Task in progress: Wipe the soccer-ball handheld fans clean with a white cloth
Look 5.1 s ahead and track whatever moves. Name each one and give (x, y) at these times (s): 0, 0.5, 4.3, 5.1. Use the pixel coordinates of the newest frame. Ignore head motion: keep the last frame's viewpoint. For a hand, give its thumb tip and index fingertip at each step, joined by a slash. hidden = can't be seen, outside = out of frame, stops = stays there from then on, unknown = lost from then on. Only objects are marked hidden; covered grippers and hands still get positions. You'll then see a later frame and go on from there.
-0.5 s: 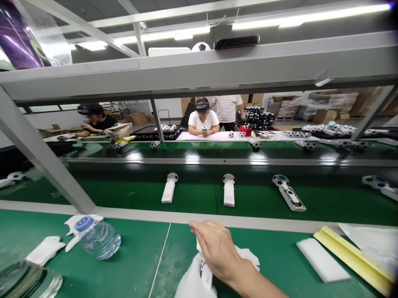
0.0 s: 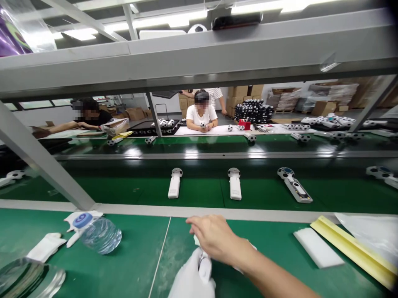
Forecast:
soccer-ball handheld fan: (204, 268) (201, 263) (200, 251) (207, 267)
white wiping cloth: (197, 241) (211, 222) (201, 226) (211, 225)
left hand: (216, 275)/(218, 265) (212, 270)/(216, 267) (204, 248)/(207, 245) (211, 258)/(217, 264)
right hand: (196, 228)/(185, 227) (210, 210)/(201, 204) (195, 213)/(188, 217) (199, 217)/(191, 222)

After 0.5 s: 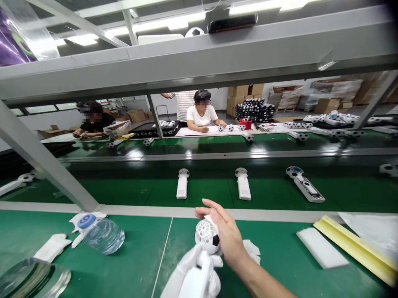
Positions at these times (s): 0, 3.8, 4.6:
soccer-ball handheld fan: (202, 263) (201, 251) (209, 266)
white wiping cloth: (211, 222) (203, 226) (212, 225)
left hand: (213, 269)/(217, 267) (205, 248)/(209, 245) (212, 258)/(219, 263)
right hand: (211, 210)/(202, 204) (196, 214)/(189, 217) (200, 217)/(192, 222)

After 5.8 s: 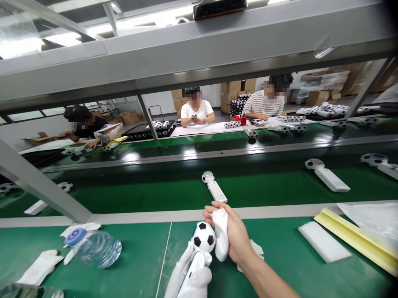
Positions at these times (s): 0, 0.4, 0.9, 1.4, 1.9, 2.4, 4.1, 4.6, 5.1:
soccer-ball handheld fan: (197, 262) (199, 263) (200, 265) (206, 268) (217, 278) (216, 276) (220, 277) (221, 282) hidden
white wiping cloth: (221, 232) (211, 234) (201, 230) (263, 244) (252, 271) stops
small crumpled white cloth: (255, 252) (255, 252) (255, 252) (255, 252) (247, 250) (222, 241) (224, 231) stops
left hand: (192, 248)/(208, 253) (196, 250)/(208, 256) (196, 248)/(211, 257) (202, 252)/(214, 256) (207, 252)/(222, 258) (205, 251)/(221, 254) (211, 258)/(224, 262) (217, 262)/(231, 272) unknown
right hand: (215, 211)/(212, 207) (203, 211)/(198, 209) (202, 219)/(193, 211) (246, 223)/(241, 219) (249, 245)/(247, 250) (227, 238)/(225, 245) (227, 232)/(228, 239) (230, 227)/(231, 235) (230, 232)/(230, 240)

